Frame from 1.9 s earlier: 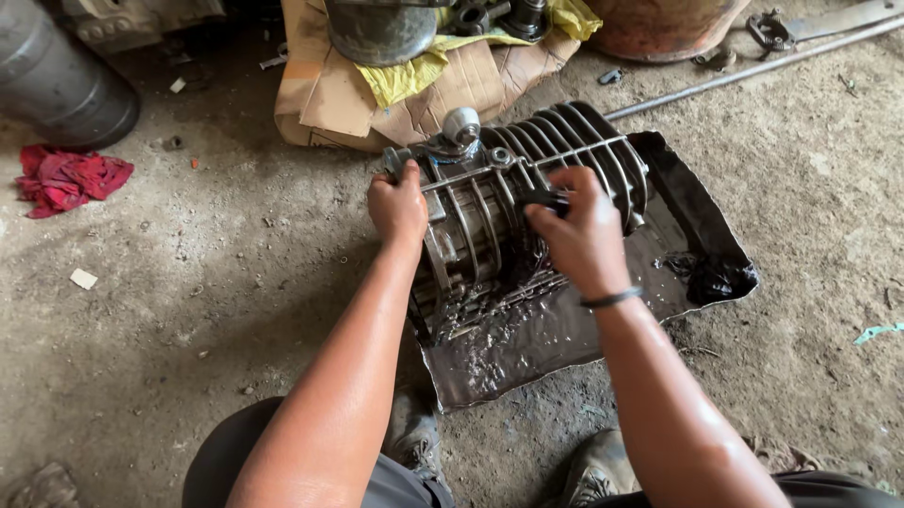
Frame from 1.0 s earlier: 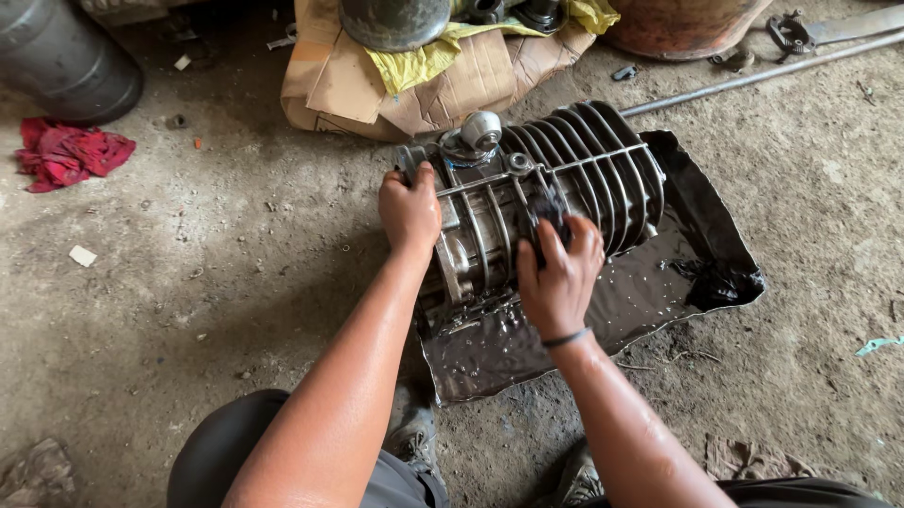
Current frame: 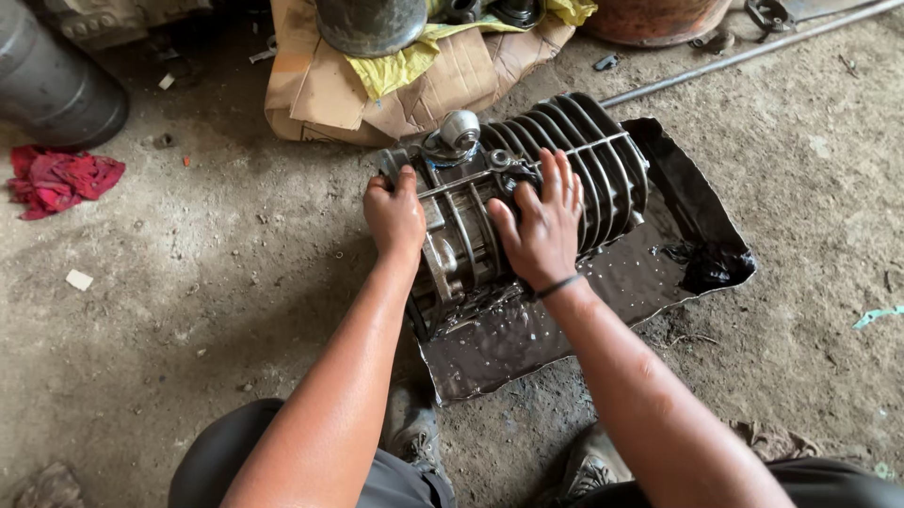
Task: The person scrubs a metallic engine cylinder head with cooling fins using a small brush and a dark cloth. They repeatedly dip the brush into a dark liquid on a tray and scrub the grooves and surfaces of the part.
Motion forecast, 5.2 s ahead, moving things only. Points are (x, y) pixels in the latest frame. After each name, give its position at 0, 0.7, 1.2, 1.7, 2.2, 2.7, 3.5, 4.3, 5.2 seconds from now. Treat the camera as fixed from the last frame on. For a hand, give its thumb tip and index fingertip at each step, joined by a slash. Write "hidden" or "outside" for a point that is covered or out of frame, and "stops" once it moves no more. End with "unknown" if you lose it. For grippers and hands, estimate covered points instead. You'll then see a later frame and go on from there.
dark wet cloth: (521, 185) (521, 189) (522, 189) (526, 191) (526, 190) (524, 190) (527, 220) (529, 203) (524, 187)
right hand: (496, 207)/(520, 207) (493, 216)/(517, 202) (496, 219)/(519, 214) (500, 223)/(520, 214) (502, 221)/(522, 214) (498, 223)/(520, 217) (501, 241)/(523, 227) (520, 206)/(527, 210) (519, 192)/(539, 198)

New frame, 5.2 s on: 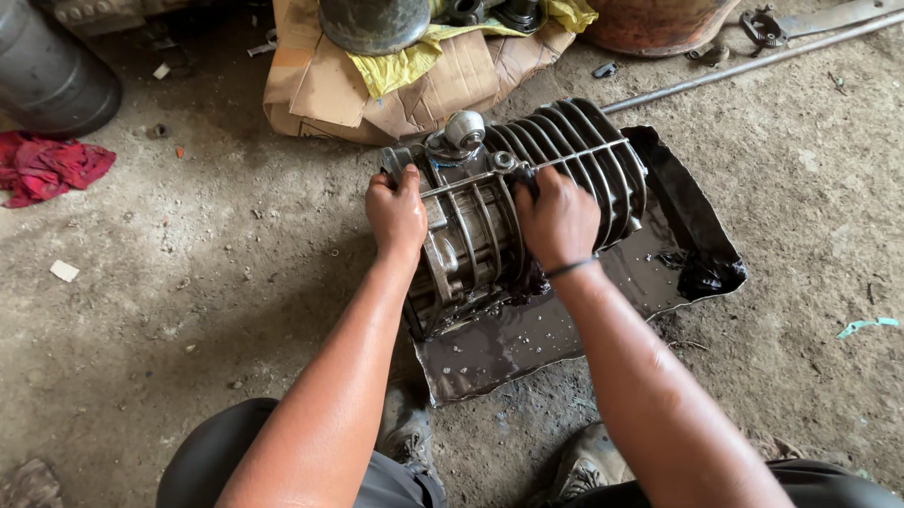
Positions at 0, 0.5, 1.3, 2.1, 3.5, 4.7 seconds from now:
dark wet cloth: (527, 183) (529, 183) (537, 197) (546, 223) (524, 329) (506, 178)
right hand: (522, 188)/(542, 194) (526, 187)/(543, 196) (532, 203)/(546, 216) (535, 225)/(547, 240) (526, 330)/(529, 333) (501, 204)/(507, 177)

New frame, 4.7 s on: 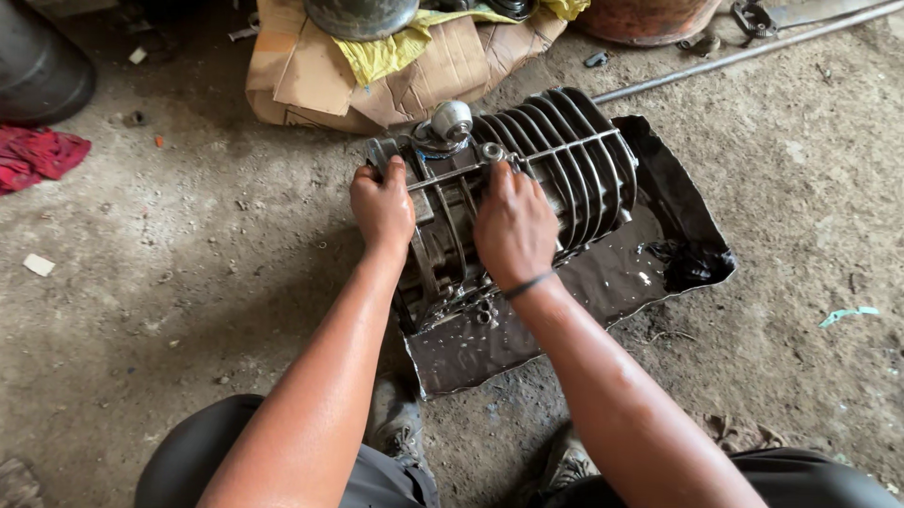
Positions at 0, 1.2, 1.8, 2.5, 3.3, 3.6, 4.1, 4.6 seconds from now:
dark wet cloth: (500, 171) (496, 171) (519, 231) (512, 193) (506, 177) (508, 189) (507, 208) (500, 165)
right hand: (495, 197)/(501, 169) (493, 191)/(503, 180) (516, 236)/(522, 236) (499, 243)/(514, 191) (492, 211)/(493, 182) (504, 239)/(499, 205) (511, 226)/(499, 202) (499, 182)/(503, 158)

